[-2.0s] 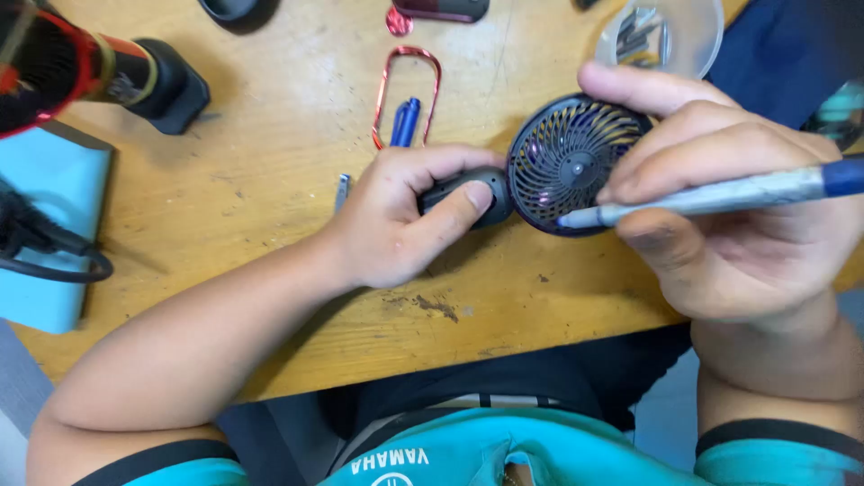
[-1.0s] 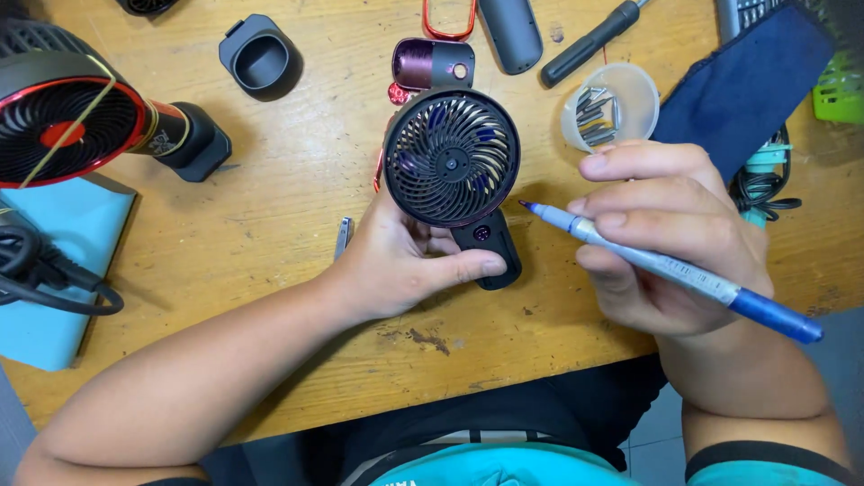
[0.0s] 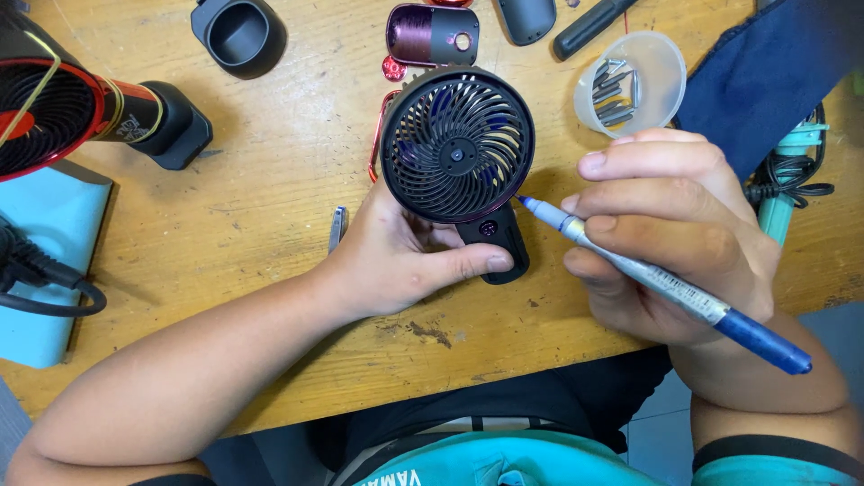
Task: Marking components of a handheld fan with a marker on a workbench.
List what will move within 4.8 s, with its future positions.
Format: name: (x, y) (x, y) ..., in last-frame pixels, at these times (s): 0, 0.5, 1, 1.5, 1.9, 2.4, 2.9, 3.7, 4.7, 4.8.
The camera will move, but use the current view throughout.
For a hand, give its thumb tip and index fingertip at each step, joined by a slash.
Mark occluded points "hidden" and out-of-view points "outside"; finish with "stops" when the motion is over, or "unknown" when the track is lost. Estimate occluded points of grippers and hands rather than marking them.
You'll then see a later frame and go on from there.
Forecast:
black handheld fan with purple trim: (466, 181) (467, 180) (468, 180) (471, 186) (471, 188) (472, 191) (476, 190) (488, 186) stops
blue and silver marker: (661, 281) (653, 287) (669, 285) (694, 272) (686, 289) (706, 287) (711, 280) (733, 243) (722, 269) (725, 258)
left hand: (495, 261)/(486, 188) (495, 262)/(486, 196) (495, 262)/(486, 185) (495, 266)/(485, 191) (497, 265)/(491, 203) (495, 269)/(488, 206) (491, 267)/(486, 212) (483, 265)/(475, 146) stops
right hand: (556, 251)/(602, 230) (547, 260)/(594, 235) (564, 250)/(612, 228) (584, 226)/(642, 212) (572, 249)/(629, 229) (582, 238)/(646, 226) (590, 231)/(658, 209) (637, 244)/(660, 196) (612, 251)/(636, 221) (624, 251)/(646, 212)

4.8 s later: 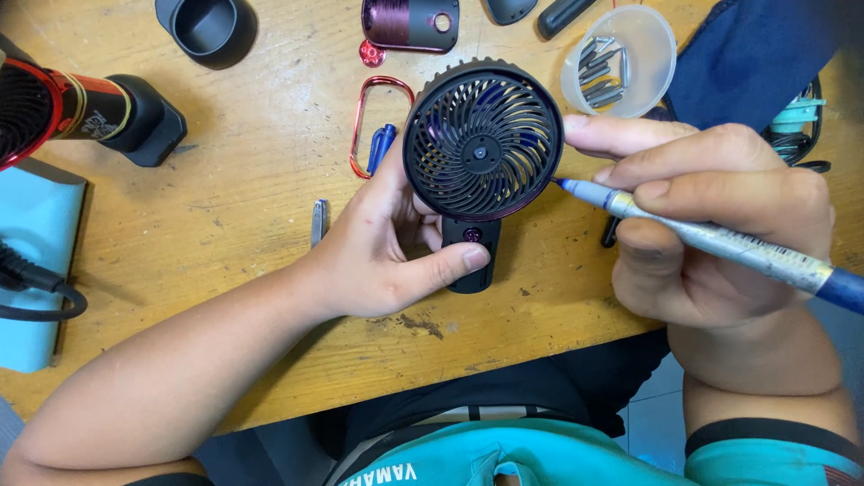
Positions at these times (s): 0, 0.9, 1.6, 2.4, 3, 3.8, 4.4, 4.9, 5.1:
blue and silver marker: (718, 240) (721, 252) (725, 253) (736, 238) (749, 173) (726, 238) (744, 244) (763, 246) (763, 244)
left hand: (472, 259)/(464, 137) (473, 260)/(469, 139) (476, 265)/(471, 143) (474, 267)/(474, 137) (442, 260)/(444, 94) (440, 240)/(430, 89) (441, 238)/(429, 86) (444, 234)/(434, 82) (445, 235)/(437, 86)
right hand: (614, 237)/(637, 196) (614, 244)/(635, 214) (623, 248)/(639, 214) (646, 237)/(696, 183) (703, 225)/(716, 164) (642, 248)/(662, 203) (636, 242)/(654, 205) (636, 232)/(654, 198) (637, 233)/(655, 198)

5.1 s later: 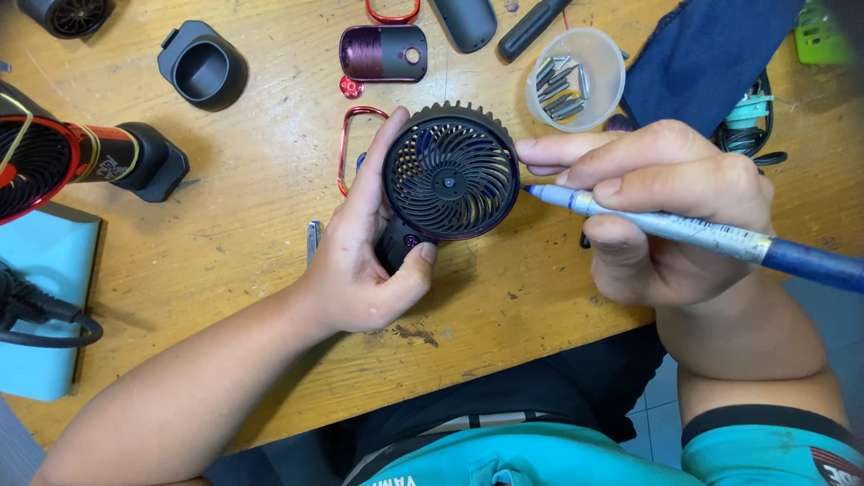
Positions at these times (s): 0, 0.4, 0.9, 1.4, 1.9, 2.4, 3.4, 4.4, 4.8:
black handheld fan with purple trim: (439, 197) (438, 199) (446, 210) (443, 198) (443, 198) (442, 201) (448, 205) (459, 219) (475, 231)
blue and silver marker: (695, 232) (696, 235) (703, 191) (694, 181) (690, 195) (687, 199) (689, 193) (721, 173) (589, 149)
left hand: (422, 249)/(401, 115) (421, 251)/(401, 118) (439, 265)/(414, 123) (430, 230)/(408, 126) (429, 232)/(410, 129) (429, 232)/(410, 129) (429, 233)/(416, 130) (436, 241)/(431, 143) (435, 240)/(459, 166)
right hand: (586, 232)/(600, 199) (592, 237)/(606, 201) (640, 201)/(649, 151) (639, 198)/(629, 156) (618, 205)/(618, 167) (611, 214)/(616, 171) (611, 196)/(625, 161) (668, 173)/(678, 117) (540, 222)/(549, 158)

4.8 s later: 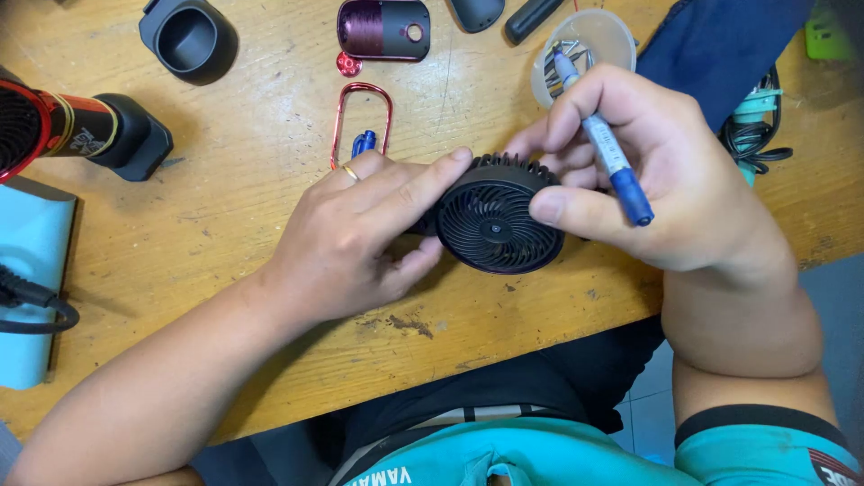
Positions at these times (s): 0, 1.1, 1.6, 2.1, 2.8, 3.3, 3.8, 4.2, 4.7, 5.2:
black handheld fan with purple trim: (478, 219) (393, 184) (381, 175) (384, 179) (386, 179) (386, 170) (392, 172) (391, 171) (392, 171) (396, 167)
blue and silver marker: (599, 135) (670, 179) (656, 246) (646, 253) (648, 256) (648, 244) (650, 243) (647, 263) (648, 251) (660, 227)
left hand: (435, 228)/(463, 150) (421, 216)/(429, 169) (411, 205)/(417, 166) (416, 207)/(422, 172) (416, 210)/(422, 172) (415, 206)/(426, 174) (420, 208)/(428, 181) (420, 206)/(428, 180) (420, 209)/(425, 173) (420, 206)/(424, 168)
right hand: (546, 210)/(557, 143) (644, 206)/(599, 130) (553, 251)/(565, 204) (542, 242)/(560, 203) (542, 242)/(564, 203) (547, 250)/(563, 204) (550, 244)/(568, 199) (539, 248)/(565, 217) (548, 245)/(572, 203) (573, 240)/(584, 193)

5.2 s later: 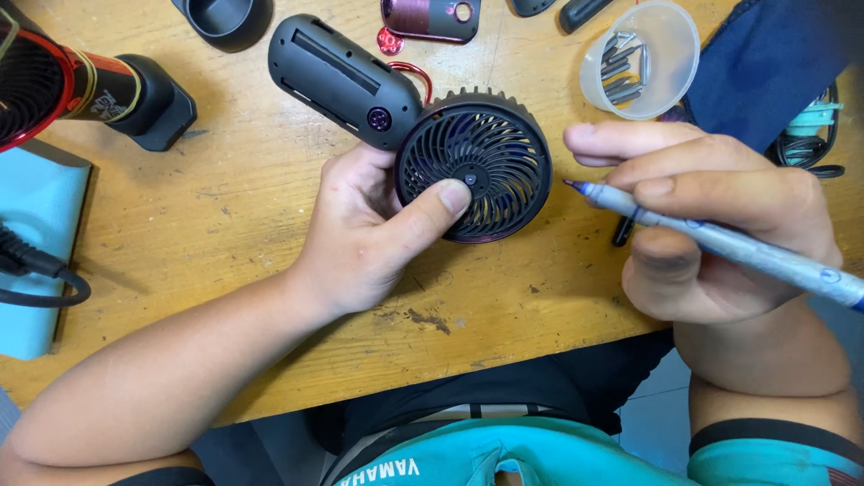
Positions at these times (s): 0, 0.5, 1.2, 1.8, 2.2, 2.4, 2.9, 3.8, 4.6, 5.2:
black handheld fan with purple trim: (437, 151) (439, 151) (442, 149) (445, 134) (447, 135) (447, 135) (450, 138) (456, 142) (462, 142) (464, 143)
blue and silver marker: (729, 243) (717, 263) (714, 268) (714, 258) (704, 271) (702, 278) (721, 246) (717, 261) (719, 260) (724, 253)
left hand: (459, 196)/(467, 155) (458, 196)/(467, 149) (460, 196)/(468, 148) (457, 184)/(430, 104) (458, 185)/(432, 106) (458, 185)/(432, 106) (459, 190)/(433, 104) (463, 193)/(442, 117) (460, 189)/(449, 118) (461, 191)/(455, 113)
right hand: (626, 248)/(643, 197) (600, 269)/(623, 213) (595, 254)/(628, 208) (599, 256)/(623, 204) (583, 251)/(619, 204) (573, 250)/(611, 217) (614, 247)/(636, 189) (603, 248)/(635, 200) (596, 254)/(626, 207) (605, 251)/(630, 197)

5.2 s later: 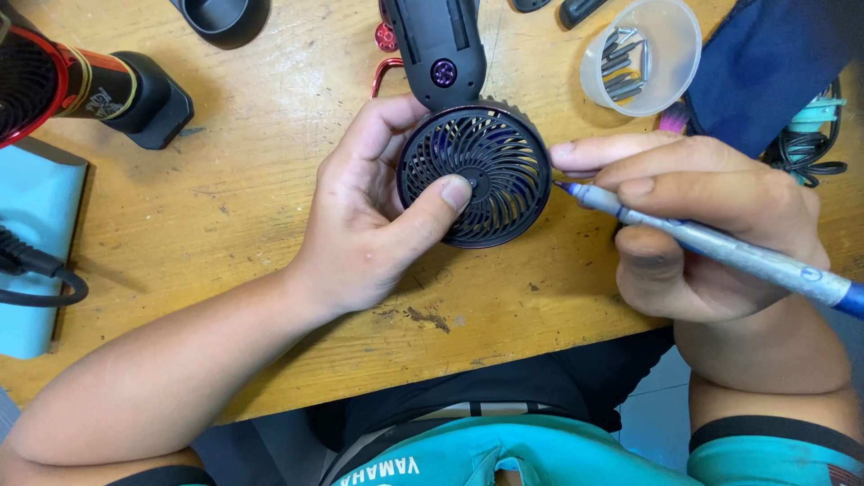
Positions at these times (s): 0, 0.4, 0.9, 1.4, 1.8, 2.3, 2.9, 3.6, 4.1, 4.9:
black handheld fan with purple trim: (463, 139) (468, 143) (470, 145) (478, 151) (483, 130) (485, 136) (485, 138) (487, 143) (490, 149) (493, 150)
blue and silver marker: (725, 248) (721, 259) (715, 268) (729, 236) (714, 238) (709, 259) (711, 263) (713, 264) (719, 253) (720, 258)
left hand: (460, 187)/(453, 109) (462, 188)/(459, 101) (460, 189)/(457, 103) (464, 191)/(468, 89) (461, 181)/(438, 82) (464, 184)/(442, 91) (462, 188)/(444, 94) (461, 190)/(449, 96) (464, 192)/(453, 99) (463, 194)/(455, 101)
right hand: (605, 247)/(630, 192) (597, 259)/(631, 211) (591, 258)/(626, 216) (632, 249)/(633, 194) (609, 252)/(616, 198) (587, 250)/(618, 202) (590, 250)/(621, 203) (590, 252)/(627, 202) (598, 244)/(627, 195) (597, 256)/(629, 204)

